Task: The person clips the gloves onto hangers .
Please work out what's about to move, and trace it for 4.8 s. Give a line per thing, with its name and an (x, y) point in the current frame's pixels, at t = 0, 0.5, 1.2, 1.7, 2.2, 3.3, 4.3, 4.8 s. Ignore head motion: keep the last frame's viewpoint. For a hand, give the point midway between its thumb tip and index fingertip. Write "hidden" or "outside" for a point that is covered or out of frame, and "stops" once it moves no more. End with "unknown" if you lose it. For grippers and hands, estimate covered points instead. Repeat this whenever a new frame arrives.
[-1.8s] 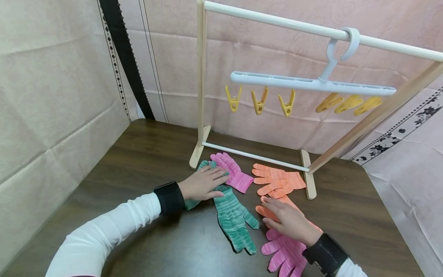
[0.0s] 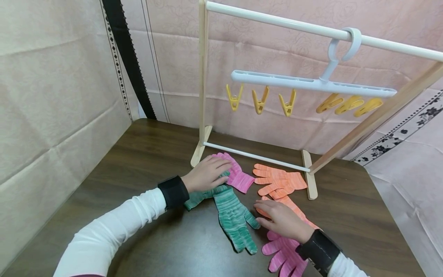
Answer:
green knit glove: (235, 219) (235, 219) (235, 219) (235, 219) (234, 219) (235, 223) (237, 232) (237, 232)
left hand: (229, 172) (230, 168) (230, 163) (231, 161) (231, 158) (230, 147) (225, 133) (226, 126)
right hand: (254, 213) (251, 214) (248, 215) (245, 217) (244, 218) (243, 220) (245, 222) (243, 218)

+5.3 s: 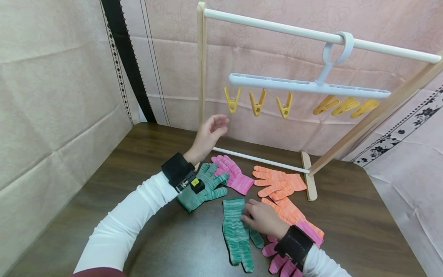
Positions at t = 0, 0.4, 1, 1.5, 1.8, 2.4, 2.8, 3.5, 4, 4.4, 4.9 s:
left hand: (225, 123) (227, 118) (228, 113) (230, 111) (233, 109) (236, 105) (236, 102) (242, 110) (243, 111) (245, 110) (244, 116)

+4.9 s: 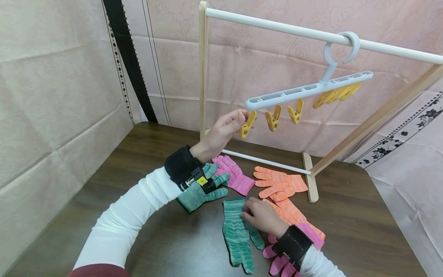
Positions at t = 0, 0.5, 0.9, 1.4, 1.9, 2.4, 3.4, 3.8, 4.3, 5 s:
pale blue hanger with yellow clips: (319, 88) (319, 88) (318, 86) (314, 84) (306, 81) (301, 80) stops
left hand: (247, 117) (247, 120) (248, 123) (244, 124) (236, 125) stops

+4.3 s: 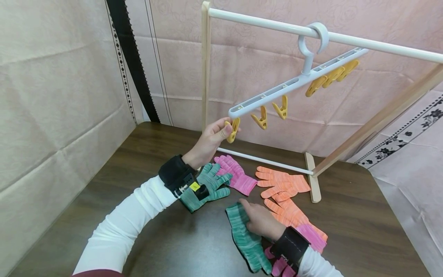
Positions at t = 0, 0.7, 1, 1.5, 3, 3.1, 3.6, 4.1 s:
right hand: (243, 211) (243, 208) (244, 207) (243, 201) (235, 217) (235, 218) (237, 217) (239, 203)

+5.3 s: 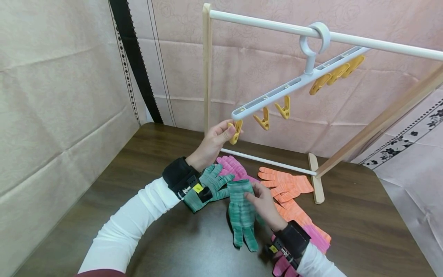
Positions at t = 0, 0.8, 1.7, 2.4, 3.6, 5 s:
green knit glove: (242, 212) (242, 201) (242, 193) (242, 186) (239, 179) (238, 171)
right hand: (243, 191) (244, 182) (246, 175) (247, 171) (246, 162) (245, 155)

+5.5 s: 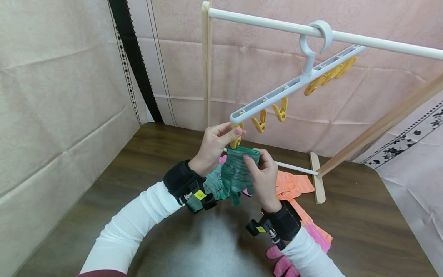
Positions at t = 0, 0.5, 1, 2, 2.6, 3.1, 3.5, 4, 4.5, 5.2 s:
green knit glove: (237, 172) (234, 172) (232, 177) (233, 168) (231, 164) (228, 156) (226, 153) (222, 150) stops
pale blue hanger with yellow clips: (303, 80) (302, 79) (302, 79) (303, 80) (299, 76) (293, 78) stops
left hand: (240, 128) (241, 128) (241, 130) (241, 130) (238, 128) (228, 128) (223, 127) (218, 129) (213, 133) (207, 141)
right hand: (245, 154) (240, 152) (232, 152) (238, 148) (236, 151) (235, 156) (235, 159) (235, 162) (232, 167) (227, 176)

